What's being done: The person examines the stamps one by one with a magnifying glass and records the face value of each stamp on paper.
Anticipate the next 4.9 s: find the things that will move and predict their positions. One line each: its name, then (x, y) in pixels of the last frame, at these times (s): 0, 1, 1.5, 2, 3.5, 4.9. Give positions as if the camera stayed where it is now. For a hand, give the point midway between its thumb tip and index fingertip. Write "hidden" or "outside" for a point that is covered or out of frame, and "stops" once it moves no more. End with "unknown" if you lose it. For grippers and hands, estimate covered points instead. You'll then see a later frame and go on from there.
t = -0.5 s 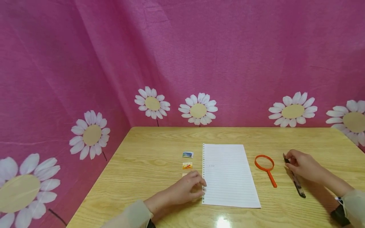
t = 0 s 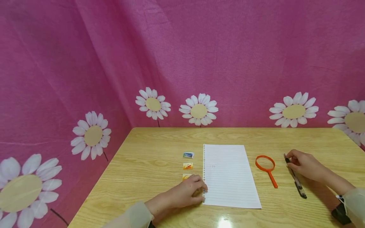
black pen: (295, 179) (302, 179) (301, 179) (296, 178) (307, 155) (259, 154)
right hand: (284, 160) (284, 158) (287, 160) (287, 159) (279, 158) (242, 160)

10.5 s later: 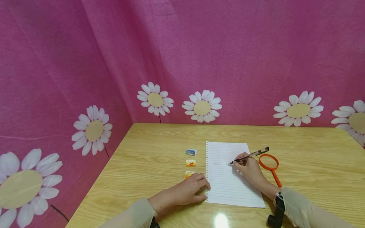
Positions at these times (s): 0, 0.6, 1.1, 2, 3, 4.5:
black pen: (249, 156) (249, 156) (250, 156) (251, 155) (255, 154) (275, 153)
right hand: (235, 160) (235, 159) (235, 160) (235, 158) (238, 155) (254, 154)

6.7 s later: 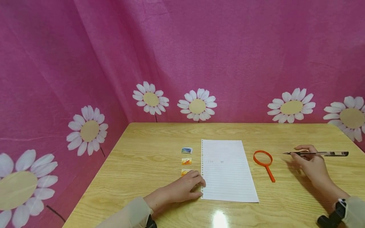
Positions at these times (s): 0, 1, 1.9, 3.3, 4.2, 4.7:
black pen: (317, 153) (308, 157) (293, 165) (290, 171) stops
left hand: (205, 187) (205, 187) (205, 187) (203, 182) (188, 154) (187, 151)
right hand: (289, 149) (291, 148) (284, 149) (274, 153) (280, 157) (276, 166)

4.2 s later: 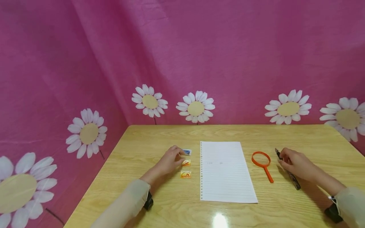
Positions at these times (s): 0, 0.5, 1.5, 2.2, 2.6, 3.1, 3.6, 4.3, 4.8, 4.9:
orange magnifying glass: (264, 165) (264, 165) (264, 165) (266, 164) (266, 164) (260, 160) (255, 159) (246, 158) (239, 157) (238, 157)
right hand: (277, 158) (273, 167) (266, 174) (272, 172) (273, 170) (269, 166) (265, 165) (256, 162) (249, 159) (248, 159)

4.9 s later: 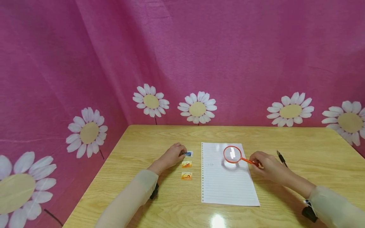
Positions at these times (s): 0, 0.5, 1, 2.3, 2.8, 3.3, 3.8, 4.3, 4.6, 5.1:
orange magnifying glass: (240, 158) (234, 157) (229, 157) (212, 154) (208, 154) (205, 154) stops
right hand: (250, 161) (244, 160) (238, 159) (222, 155) (217, 155) (214, 154) (212, 154) stops

